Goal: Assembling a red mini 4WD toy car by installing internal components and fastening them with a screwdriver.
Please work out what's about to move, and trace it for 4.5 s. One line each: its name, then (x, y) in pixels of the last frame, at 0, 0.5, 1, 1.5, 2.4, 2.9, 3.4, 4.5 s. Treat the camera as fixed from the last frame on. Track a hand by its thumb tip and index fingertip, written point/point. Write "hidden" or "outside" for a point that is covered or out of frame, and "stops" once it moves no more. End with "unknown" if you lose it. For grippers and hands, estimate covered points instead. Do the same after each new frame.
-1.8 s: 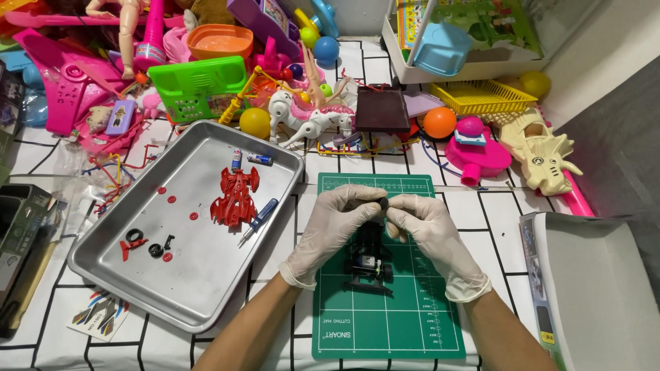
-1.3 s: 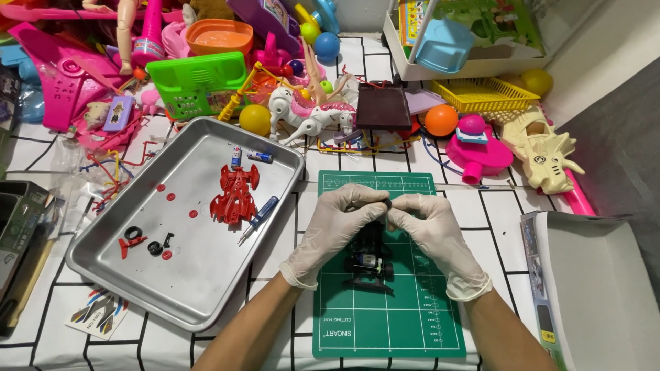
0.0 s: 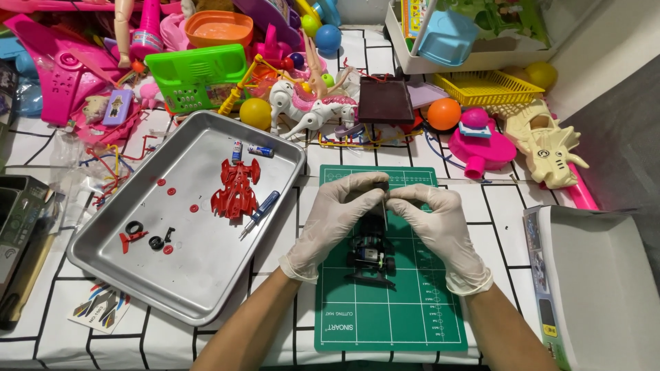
black wheel with metal axle: (386, 196) (388, 195) (396, 199) (393, 205) (390, 201) (403, 199) (424, 205) (432, 214)
left hand: (386, 192)/(389, 176) (392, 203)/(389, 186) (385, 206)/(390, 210) (388, 208)/(394, 210) (379, 207)/(384, 205) (367, 192)/(370, 180) (369, 218)/(364, 196) (376, 222)/(373, 199)
right hand: (389, 201)/(386, 193) (389, 204)/(388, 189) (392, 207)/(391, 184) (388, 215)/(389, 193) (389, 213)/(385, 189) (402, 207)/(392, 190) (421, 209)/(408, 203) (423, 219)/(414, 216)

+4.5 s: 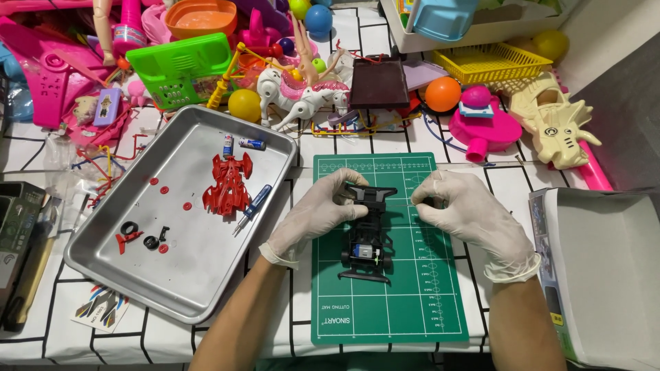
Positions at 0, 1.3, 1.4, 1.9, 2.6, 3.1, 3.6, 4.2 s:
black toy car chassis with motor: (366, 232) (368, 218) (369, 220) (372, 216) stops
black wheel with metal axle: (429, 202) (408, 193) (410, 194) (405, 189) (406, 186) (404, 183) (402, 183) hidden
left hand: (370, 212)/(368, 188) (370, 200)/(363, 175) (366, 200)/(359, 176) (378, 204)/(373, 176) (371, 199)/(365, 179) (369, 195)/(366, 175) (368, 192)/(362, 176) (374, 191)/(367, 176)
right hand: (420, 207)/(410, 204) (401, 201)/(394, 190) (402, 201)/(395, 190) (401, 199)/(395, 182) (403, 198)/(403, 176) (399, 198)/(404, 175) (398, 194)/(405, 168) (386, 191)/(392, 163)

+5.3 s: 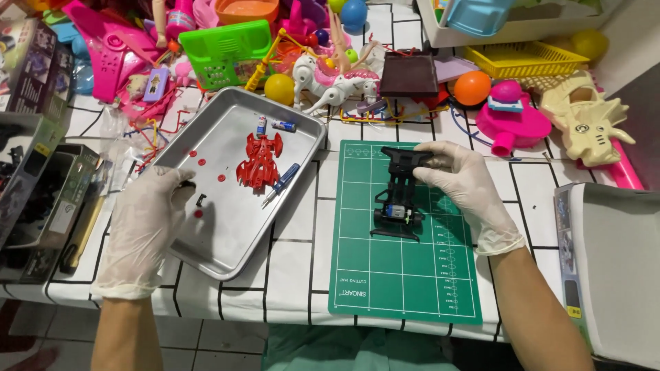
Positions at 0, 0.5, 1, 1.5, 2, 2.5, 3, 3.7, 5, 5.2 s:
small black wheel: (186, 185) (388, 156) (385, 162) (384, 161) (382, 162) (385, 165) (382, 163) (382, 165) stops
left hand: (186, 190)/(194, 174) (384, 160)/(392, 144) (381, 165)/(387, 149) (382, 165)/(385, 150) (383, 167)/(385, 151) (383, 164)/(384, 155) (381, 161)/(384, 154) (382, 165)/(384, 157) stops
right hand: (415, 174)/(415, 151) (418, 165)/(424, 138) (416, 167)/(424, 141) (416, 171)/(423, 145) (417, 171)/(423, 147) (417, 169)/(418, 140) (413, 160)/(425, 149) (411, 160)/(421, 153) (409, 162)/(418, 160) (410, 162)/(419, 160)

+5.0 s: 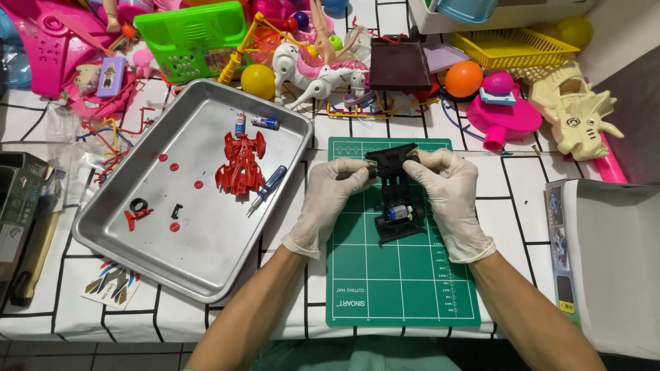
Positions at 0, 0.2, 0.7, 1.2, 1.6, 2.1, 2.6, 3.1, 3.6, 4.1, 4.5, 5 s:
left hand: (372, 171)/(374, 163) (375, 174)/(375, 161) (376, 176)/(375, 168) (375, 174)/(374, 164) (373, 165)/(374, 156) (378, 171)/(377, 163) (376, 171)/(375, 167) (380, 176)/(378, 169) (376, 172)/(375, 170) (367, 158)/(372, 159) (373, 164)/(375, 163) (376, 172)/(374, 167)

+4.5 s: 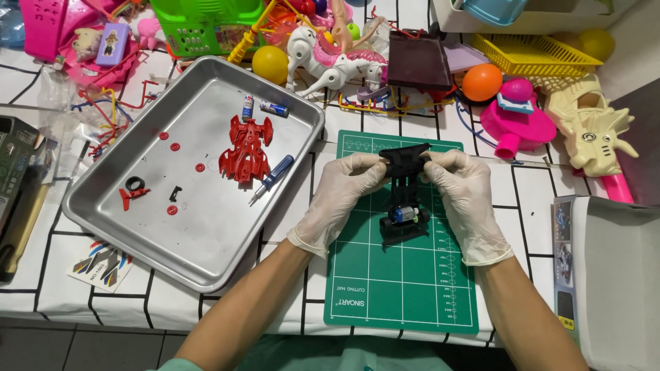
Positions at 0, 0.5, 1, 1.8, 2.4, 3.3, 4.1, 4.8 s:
left hand: (389, 162)/(390, 161) (390, 170)/(388, 165) (390, 173)/(388, 164) (390, 169)/(386, 165) (392, 163)/(388, 152) (386, 168)/(378, 152) (387, 164)/(382, 151) (405, 177)/(381, 141)

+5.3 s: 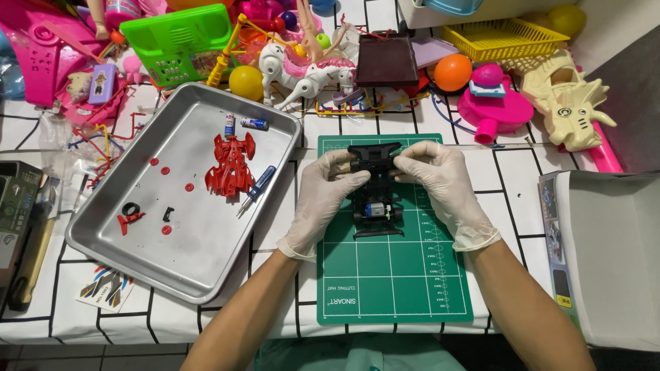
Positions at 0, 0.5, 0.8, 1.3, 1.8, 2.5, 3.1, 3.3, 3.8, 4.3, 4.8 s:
small red T-shaped plastic part: (128, 220) (128, 220) (128, 220) (128, 220) (128, 220) (128, 220) (141, 216) (134, 211) (145, 217) (238, 229) (238, 229)
left hand: (373, 176)/(359, 151) (372, 175)/(360, 152) (372, 175)/(359, 153) (365, 166)/(360, 156) (362, 168)/(358, 158) (265, 184)/(264, 164) (138, 222)/(136, 208) (126, 217)/(133, 195) (139, 230)/(156, 212) (219, 233)/(222, 216) (239, 186)/(220, 154)
right hand: (391, 160)/(398, 159) (394, 158)/(402, 156) (396, 158)/(405, 153) (393, 169)/(402, 136) (389, 168)/(393, 148) (393, 166)/(395, 146) (391, 166)/(391, 145) (391, 165)/(389, 144) (391, 166)/(389, 145) (392, 166)/(392, 144) (391, 167)/(394, 145)

